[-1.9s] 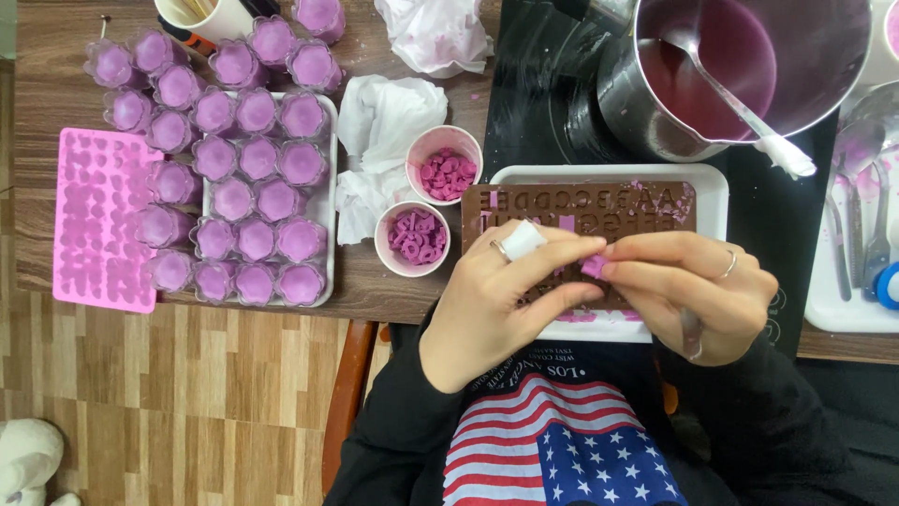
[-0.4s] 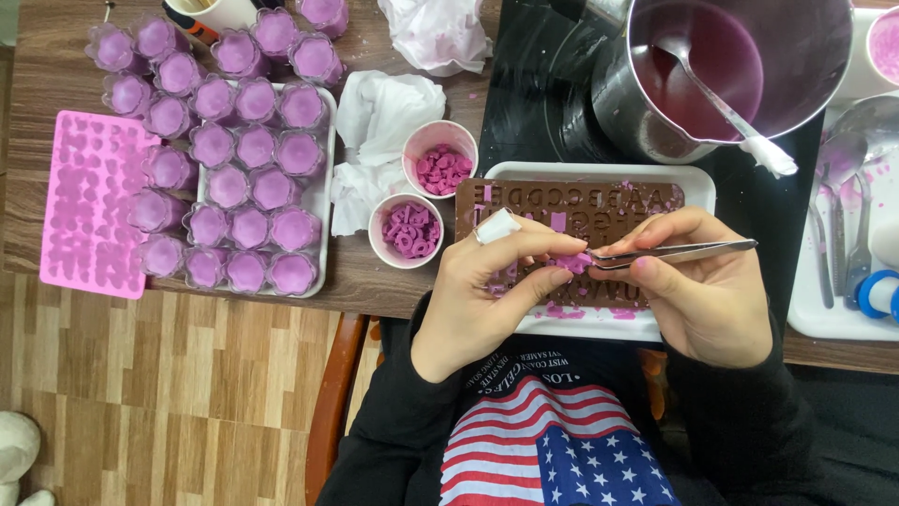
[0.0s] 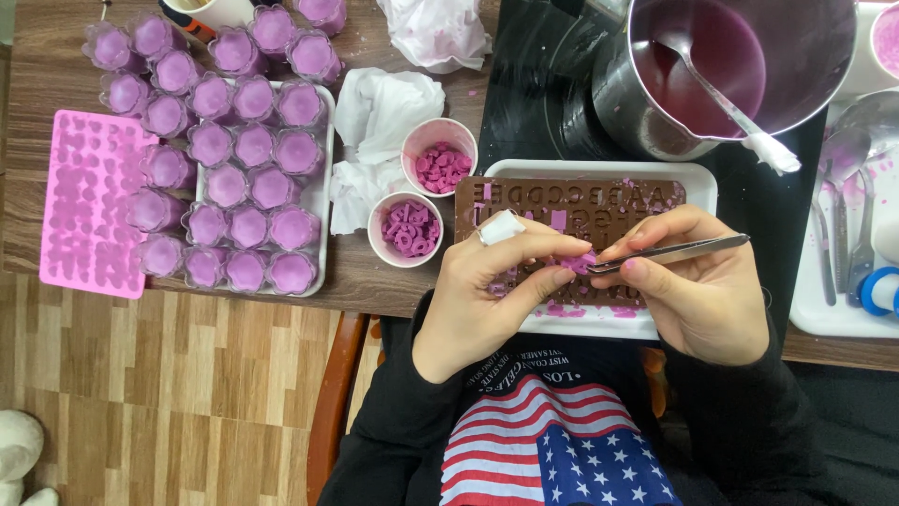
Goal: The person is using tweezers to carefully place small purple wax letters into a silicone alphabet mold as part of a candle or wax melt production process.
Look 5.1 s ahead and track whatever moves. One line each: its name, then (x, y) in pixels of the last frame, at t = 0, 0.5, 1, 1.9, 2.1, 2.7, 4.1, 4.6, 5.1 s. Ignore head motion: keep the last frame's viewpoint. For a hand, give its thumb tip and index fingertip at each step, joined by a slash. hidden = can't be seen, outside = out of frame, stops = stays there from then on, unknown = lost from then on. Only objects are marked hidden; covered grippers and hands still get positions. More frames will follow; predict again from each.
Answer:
metal tweezers: (670, 253) (676, 259) (684, 260) (692, 266) (690, 262) (682, 258) (689, 264) (682, 265) (686, 279)
left hand: (566, 277)/(579, 246) (569, 279)/(583, 250) (570, 280)/(582, 250) (570, 280)/(581, 250) (572, 282)/(584, 253) (569, 269)/(568, 235) (561, 278)/(562, 243) (572, 290)/(574, 259) (573, 289)/(572, 271)
right hand: (634, 266)/(642, 241) (632, 272)/(641, 250) (636, 275)/(651, 251) (637, 274)/(653, 255) (636, 270)/(652, 251) (631, 267)/(644, 237) (643, 271)/(651, 259) (634, 277)/(643, 259) (628, 290)/(636, 282)

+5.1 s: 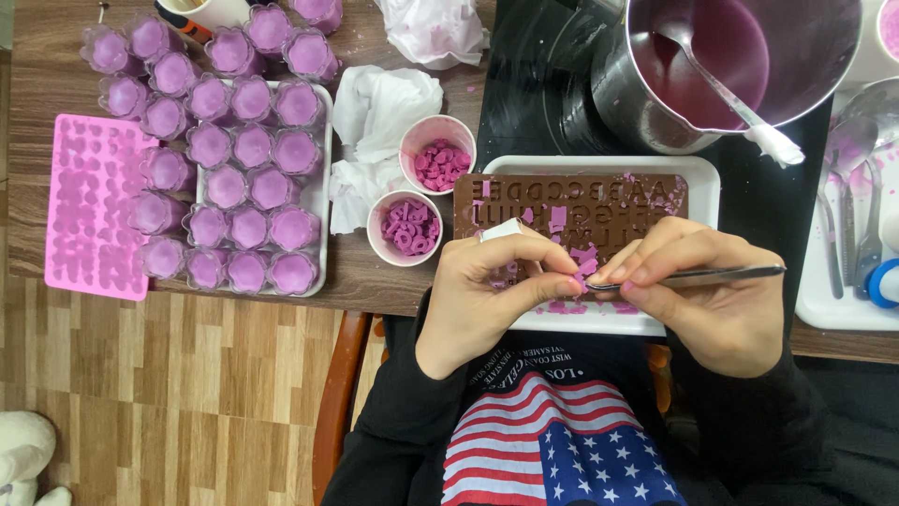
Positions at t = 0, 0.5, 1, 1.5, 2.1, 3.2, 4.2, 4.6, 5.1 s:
metal tweezers: (688, 278) (684, 271) (682, 293) (710, 263) (702, 249) (679, 257) (647, 229) (663, 228) (676, 242)
brown silicone alphabet mold: (570, 236) (570, 236) (570, 236) (570, 236) (570, 236) (570, 236) (593, 243) (607, 243) (602, 240)
small purple wax letter: (580, 280) (583, 259) (589, 282) hidden hidden hidden hidden hidden hidden
left hand: (573, 289)/(572, 271) (572, 276)/(573, 256) (582, 287)/(586, 274) (597, 294)/(610, 270) (568, 285)/(615, 233) (559, 269)/(558, 229) (525, 231)/(501, 168) (568, 250)/(570, 198) (540, 234)/(547, 176)
right hand: (629, 290)/(638, 281) (627, 278)/(633, 266) (621, 296)/(624, 282) (661, 273)/(656, 242) (656, 256)/(655, 231) (642, 269)/(635, 239) (608, 237)/(614, 214) (614, 235)/(620, 212) (645, 226)/(627, 212)

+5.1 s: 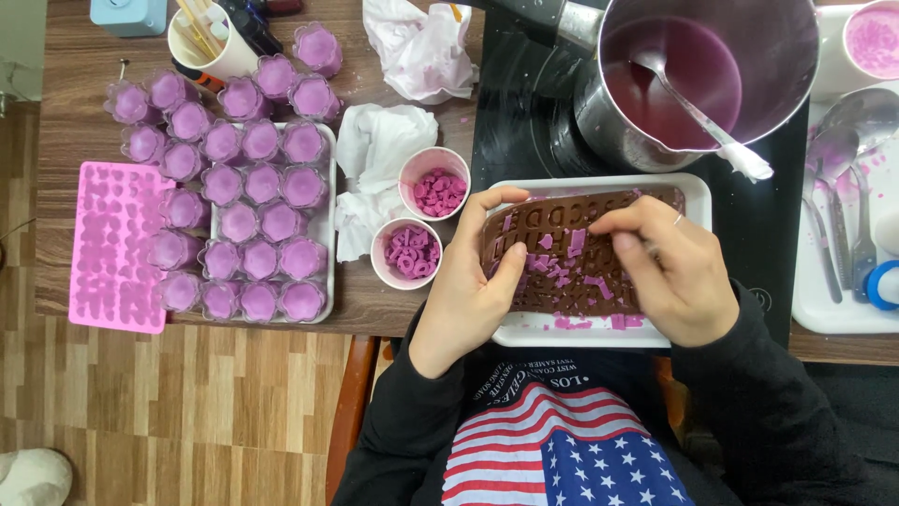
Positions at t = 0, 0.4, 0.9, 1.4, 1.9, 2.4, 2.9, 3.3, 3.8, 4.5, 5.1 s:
metal tweezers: (650, 250) (653, 270) (664, 271) (681, 260) (685, 268) (680, 257) (692, 239) (677, 246) (671, 253) (688, 265) (687, 268)
purple wax letter H: (577, 242) (583, 243) (591, 249) (600, 234) (596, 250) (577, 270) (573, 272) (574, 273) (580, 281) (582, 288) (583, 292)
left hand: (522, 248)/(524, 195) (531, 254)/(530, 196) (534, 254)/(536, 197) (518, 249)/(515, 191) (560, 273)/(563, 210) (574, 291)/(568, 255) (572, 288)/(566, 255) (574, 290)/(565, 256) (577, 297)/(572, 264) (579, 304)/(574, 273) (580, 307)/(580, 275)
right hand: (621, 237)/(604, 224) (588, 266)/(591, 221) (596, 268)/(595, 229) (612, 241)/(613, 216) (617, 258)/(614, 232) (644, 250)/(634, 236) (717, 227)/(657, 233) (687, 235)/(653, 246) (675, 243)/(647, 248) (688, 260)/(663, 270) (689, 262)/(663, 272)

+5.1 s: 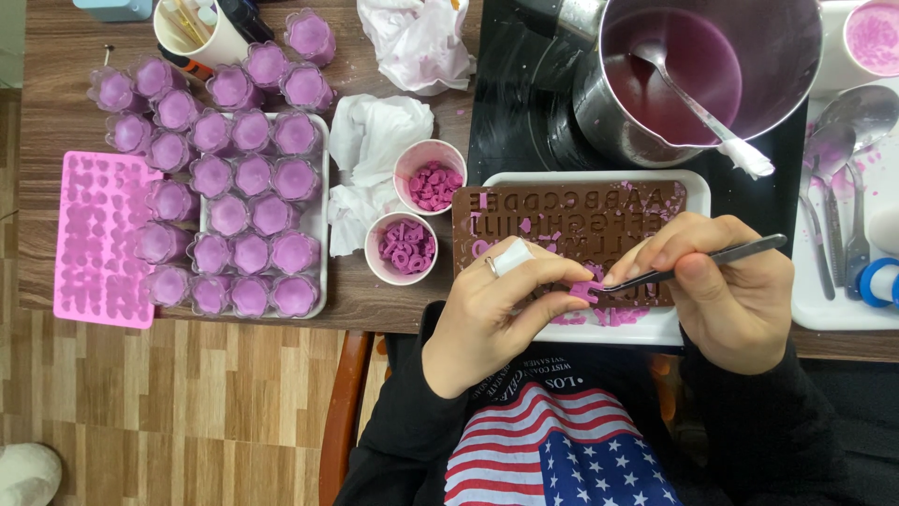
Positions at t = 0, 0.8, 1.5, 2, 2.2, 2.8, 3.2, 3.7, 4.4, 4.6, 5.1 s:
metal tweezers: (691, 266) (686, 250) (684, 253) (678, 253) (677, 255) (682, 256) (676, 256) (681, 271) stops
purple wax letter H: (584, 290) (584, 269) (588, 282) (577, 278) (581, 271) (581, 272) (578, 282) (578, 291) stops
left hand: (581, 305)/(582, 272) (585, 286)/(566, 259) (582, 309)/(586, 246) (577, 300)/(573, 259) (583, 291)/(566, 256) (584, 293)/(566, 245) (576, 297)/(571, 265) (576, 306)/(573, 275) stops
right hand: (694, 259)/(666, 269) (707, 236)/(672, 250) (693, 236)/(664, 255) (687, 239)/(657, 254) (683, 241)/(655, 254) (686, 244)/(659, 252) (677, 247)/(649, 251) (679, 264)/(651, 273) (684, 260)/(656, 269) (681, 271)/(653, 276) (680, 271)/(652, 279)

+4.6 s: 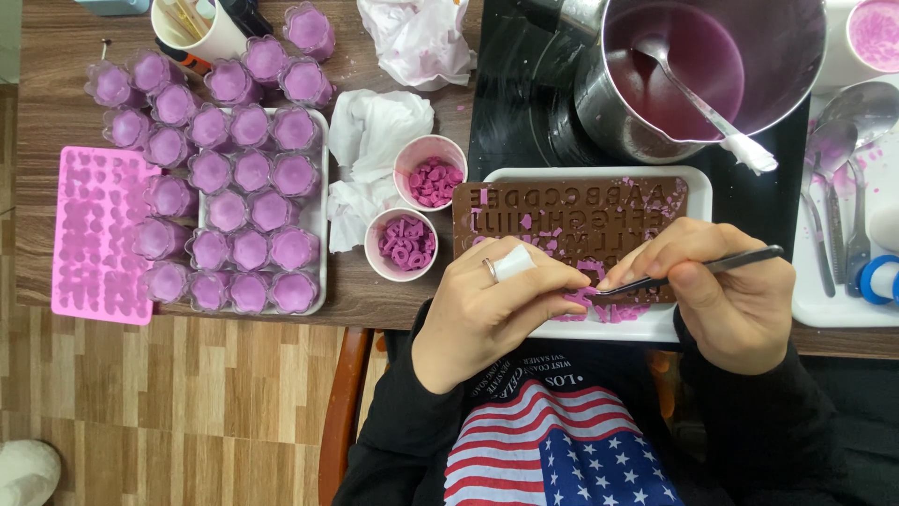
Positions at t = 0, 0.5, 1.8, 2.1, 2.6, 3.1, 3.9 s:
metal tweezers: (688, 273) (687, 273) (689, 273) (682, 267) (630, 261) (627, 249) (638, 262)
purple wax letter H: (579, 295) (581, 292) (581, 288) (580, 290) (444, 264) hidden hidden
left hand: (580, 309)/(581, 278) (575, 304)/(582, 274) (581, 302)/(576, 270) (581, 303)/(576, 272) (447, 272)/(430, 250) (380, 257)/(365, 234) (474, 265)/(450, 221)
right hand: (684, 268)/(656, 274) (683, 268)/(655, 276) (686, 263)/(660, 267) (672, 256)/(655, 266) (615, 264)/(604, 251) (616, 249)/(604, 237) (613, 261)/(596, 260)

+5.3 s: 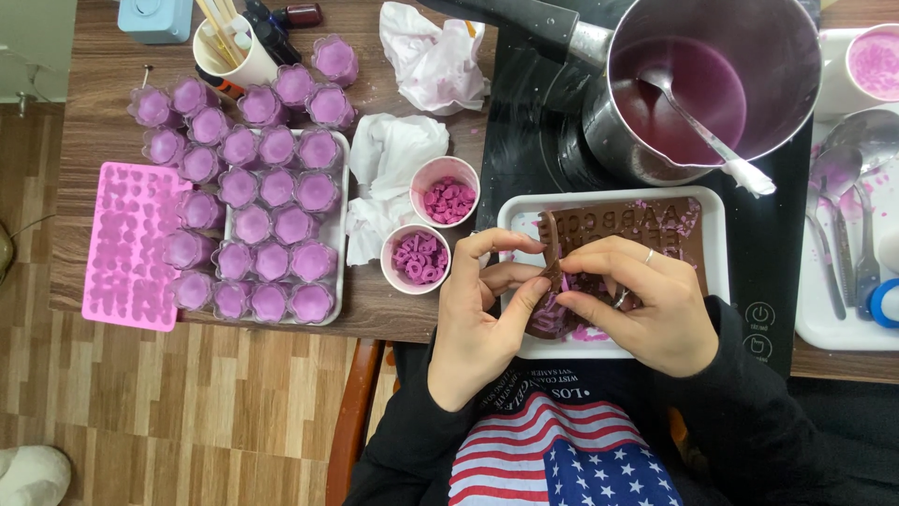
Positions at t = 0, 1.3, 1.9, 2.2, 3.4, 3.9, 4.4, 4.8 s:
metal tweezers: (621, 297) (645, 289) (672, 273) (669, 288) (680, 280) (726, 285) (682, 305) (654, 317)
brown silicone alphabet mold: (612, 264) (609, 263) (590, 261) stops
purple wax letter O: (563, 281) (569, 270) (589, 260) (584, 274) (581, 295) (570, 284) stops
left hand: (542, 285)/(517, 239) (529, 286)/(498, 235) (554, 282)/(543, 247) (585, 291)/(579, 259) (588, 315)/(582, 276) (576, 298)/(568, 268) stops
right hand: (565, 301)/(568, 263) (580, 284)/(572, 254) (604, 271)/(606, 244) (604, 280)/(601, 257) (638, 270)/(622, 264) (772, 270)/(701, 272) (689, 314)/(658, 286) (633, 331)/(634, 304)

